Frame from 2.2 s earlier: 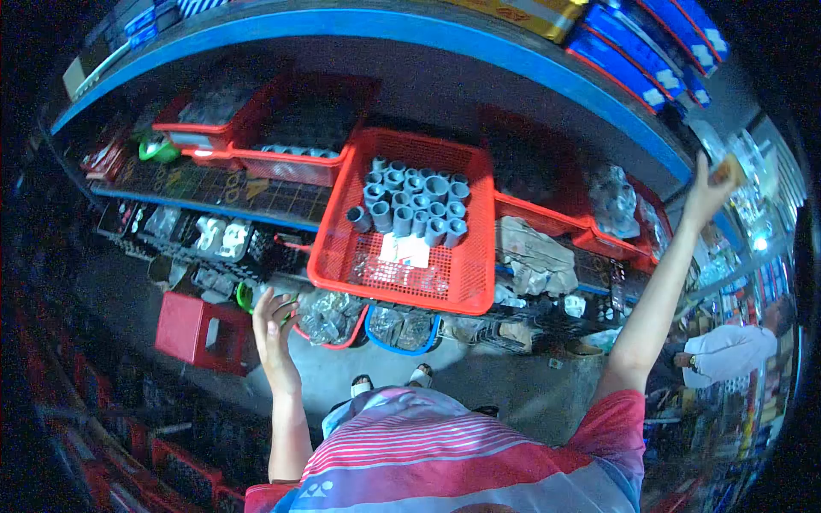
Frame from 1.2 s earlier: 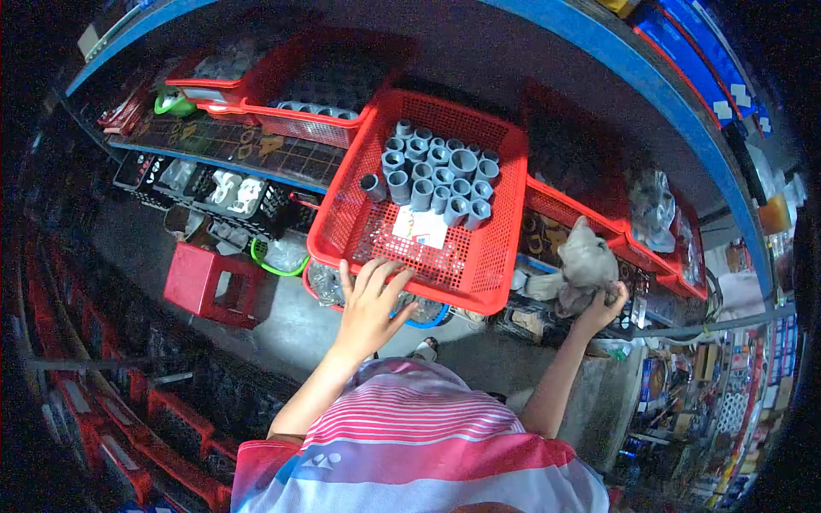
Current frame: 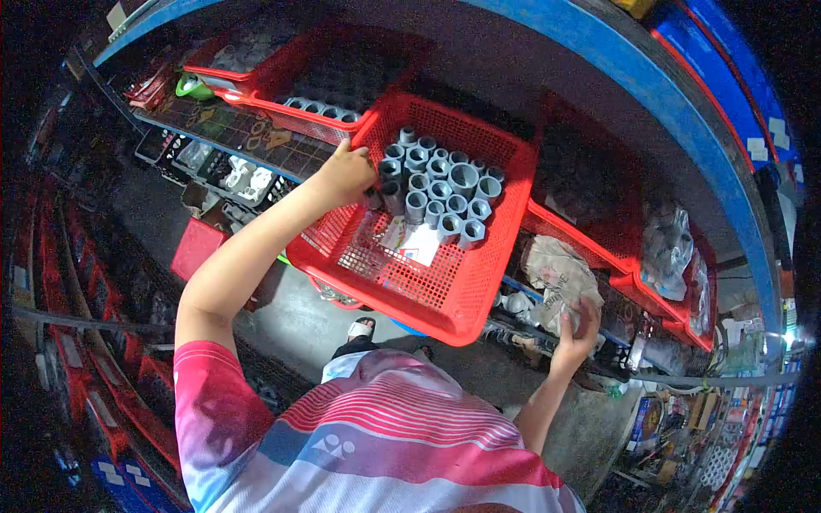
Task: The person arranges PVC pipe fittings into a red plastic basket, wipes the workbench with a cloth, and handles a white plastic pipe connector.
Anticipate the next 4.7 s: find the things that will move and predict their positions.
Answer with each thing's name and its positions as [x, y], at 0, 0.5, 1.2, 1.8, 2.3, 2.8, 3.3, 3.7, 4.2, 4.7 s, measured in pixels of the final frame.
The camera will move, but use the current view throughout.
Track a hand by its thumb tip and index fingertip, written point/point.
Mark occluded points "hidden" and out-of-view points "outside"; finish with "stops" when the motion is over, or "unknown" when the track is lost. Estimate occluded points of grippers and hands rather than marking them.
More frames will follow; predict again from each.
small gray PVC fitting: [372, 198] [380, 197] hidden hidden hidden [372, 195] [350, 194] [364, 179] [350, 187] [376, 193]
left hand: [358, 195]/[359, 182] [373, 200]/[369, 188] [386, 195]/[384, 191] [386, 198]/[384, 190] [367, 202]/[366, 189] [367, 197]/[358, 190] [316, 211]/[320, 204] [308, 231]/[316, 214] [342, 304]/[335, 277] [344, 298]/[340, 276]
right hand: [565, 314]/[583, 298] [540, 307]/[553, 293] [524, 304]/[536, 294] [522, 306]/[535, 293] unknown

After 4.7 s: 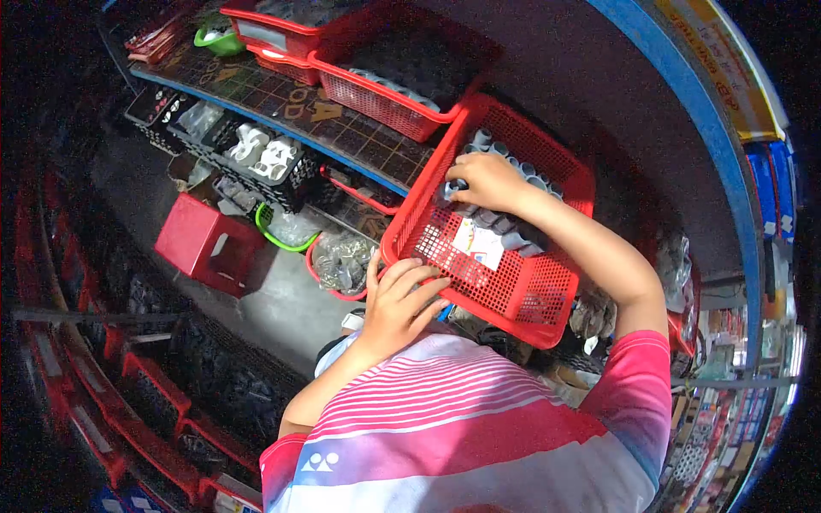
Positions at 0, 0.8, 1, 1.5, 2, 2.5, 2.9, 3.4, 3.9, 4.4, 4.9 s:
gray PVC hex adapter: hidden hidden hidden hidden hidden hidden hidden [622, 196] [505, 218] [468, 220] [451, 204]
left hand: [444, 303]/[445, 281] [444, 301]/[447, 280] [444, 302]/[444, 283] [462, 284]/[468, 265] [628, 235]/[627, 221] [602, 216]/[612, 210] [611, 223]/[620, 215] [619, 207]/[621, 182] [505, 234]/[505, 188] [464, 228]/[473, 201] [438, 206]/[456, 197]
right hand: [455, 198]/[453, 179] [463, 191]/[452, 183] [462, 212]/[454, 183] [608, 279]/[621, 255] [588, 378]/[603, 369] [557, 449]/[567, 447] [552, 440]/[562, 437] [637, 332]/[644, 326] [631, 233]/[627, 218] [636, 236]/[643, 232] [593, 270]/[607, 240]

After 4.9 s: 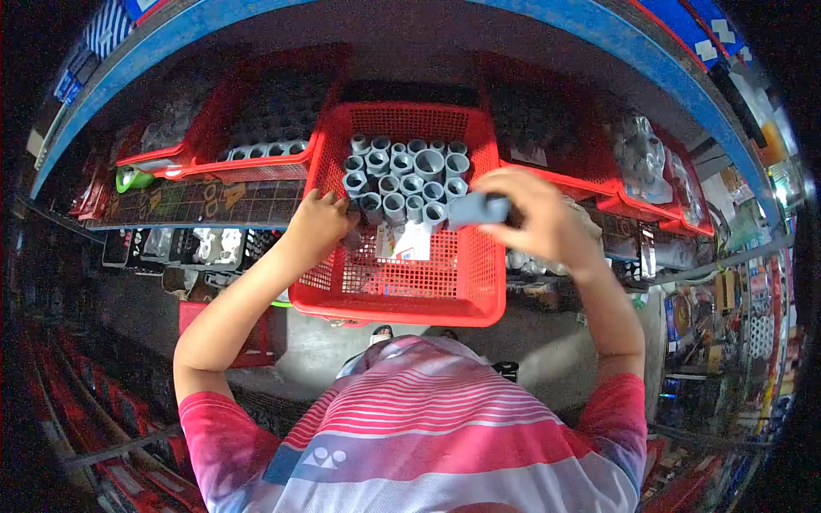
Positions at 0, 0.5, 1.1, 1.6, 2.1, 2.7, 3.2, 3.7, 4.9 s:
gray PVC hex adapter: [478, 210] [374, 227] stops
left hand: [337, 235]/[350, 218] [351, 318]/[346, 280] [365, 325]/[344, 285] [354, 323]/[339, 297] [403, 335]/[398, 304] [431, 340]/[430, 315] [452, 315]/[453, 291] [436, 311]/[439, 287] [540, 142]/[543, 128]
right hand: [489, 230]/[483, 191] [381, 233]/[360, 217] [622, 248]/[638, 242] [634, 236]/[649, 234] [560, 163]/[565, 146] [538, 150]/[534, 125] [539, 169]/[532, 137] [542, 140]/[544, 123] [606, 403]/[612, 397]

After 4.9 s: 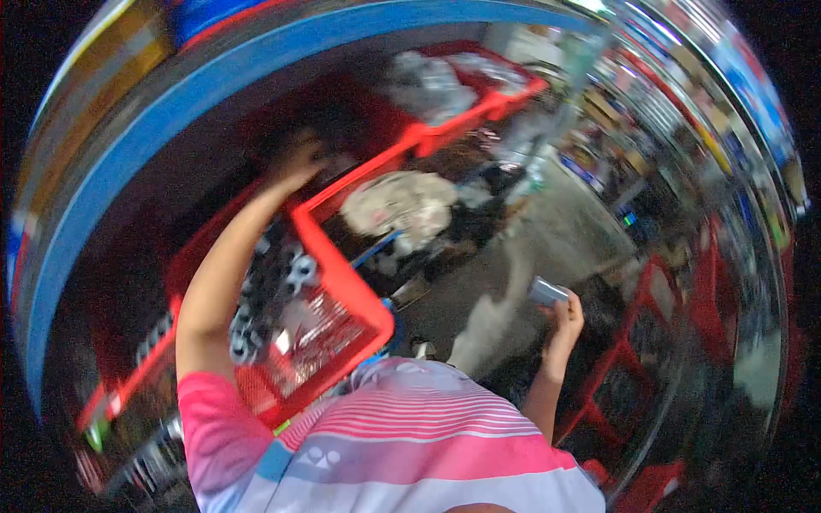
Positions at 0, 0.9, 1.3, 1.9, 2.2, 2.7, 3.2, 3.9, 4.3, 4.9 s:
gray PVC coupling: [549, 294] [284, 335] [279, 321] [271, 330] stops
gray PVC coupling: hidden [203, 489] [208, 459] [224, 450] [231, 458] [284, 349] [283, 312] stops
left hand: [322, 158]/[318, 144] [216, 506]/[204, 508] [206, 470]/[203, 473] [219, 463]/[217, 465] [221, 471]/[222, 477] [291, 422]/[274, 414] [297, 417]/[280, 411] [291, 412]/[269, 404] [294, 413]/[271, 404] [303, 407]/[285, 402]
right hand: [557, 298]/[559, 288] [294, 345]/[271, 312] [287, 329]/[266, 315] [280, 337]/[257, 324] [267, 387]/[232, 365] [302, 357]/[271, 338] [292, 318]/[269, 311] [286, 325]/[262, 303] [412, 208]/[415, 190] [455, 142]/[463, 132]

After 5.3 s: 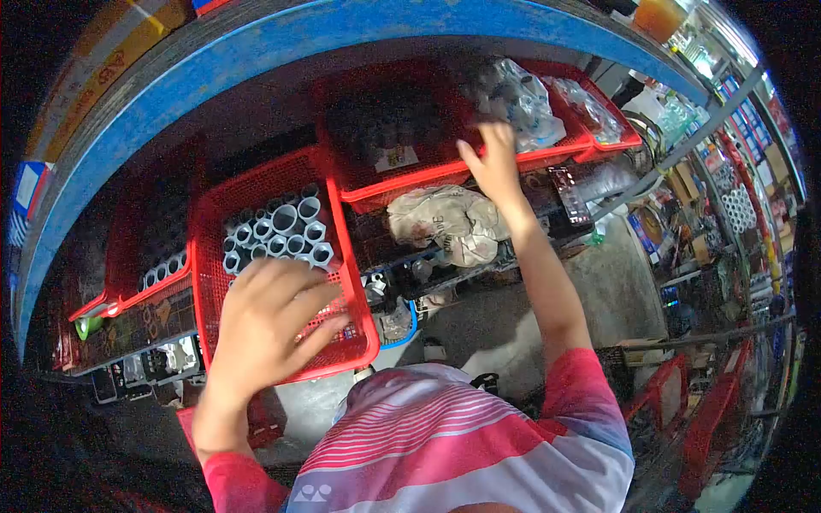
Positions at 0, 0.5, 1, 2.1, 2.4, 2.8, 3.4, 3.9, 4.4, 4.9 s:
left hand: [338, 316]/[328, 290] [397, 174]/[388, 159] [395, 166]/[377, 163] [394, 166]/[374, 167] [392, 164]/[376, 165] [394, 167]/[371, 173] [384, 154]/[376, 130] [369, 151]/[370, 115] [368, 139]/[366, 137] [304, 290]/[301, 269]
right hand: [460, 145]/[467, 126] [541, 182]/[557, 175] [511, 178]/[532, 170] [585, 194]/[583, 195] [568, 277]/[572, 273] [473, 360]/[476, 361] [480, 171]/[476, 156] [428, 137]/[421, 122] [421, 120]/[412, 97] [422, 124]/[414, 95]

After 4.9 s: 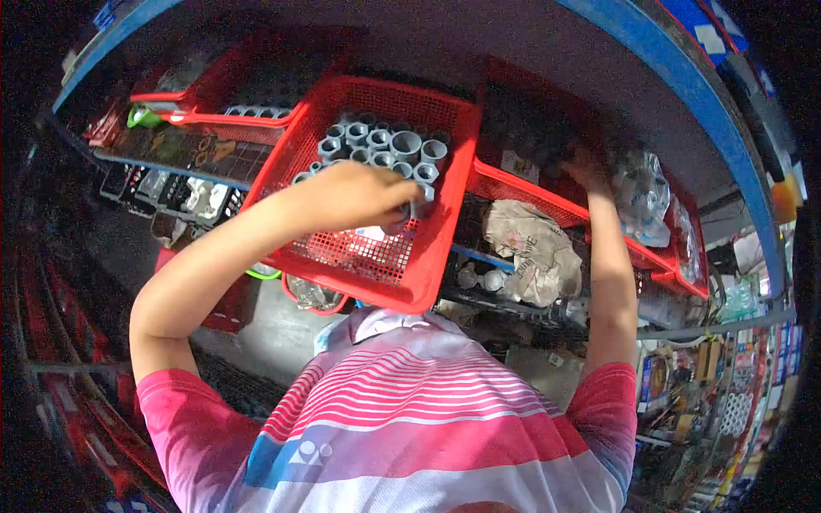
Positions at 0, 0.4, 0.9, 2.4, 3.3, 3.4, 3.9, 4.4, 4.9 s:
small gray PVC fitting: [418, 205] [397, 211] stops
gray PVC hex adapter: hidden [588, 184] [420, 229] [420, 217] stops
left hand: [399, 212]/[411, 191] [387, 217]/[392, 209] [297, 280]/[307, 219] [246, 261]/[242, 240] [268, 247]/[269, 230] [264, 247]/[267, 230] [256, 260]/[257, 243] [253, 264]/[253, 247] [256, 272]/[255, 250]
right hand: [563, 157]/[571, 130] [590, 193]/[600, 164] [426, 244]/[421, 210] [634, 309]/[638, 312] [621, 331]/[622, 333] [630, 330]/[625, 332] [628, 325]/[632, 332] [622, 283]/[650, 280] [607, 315]/[617, 313]

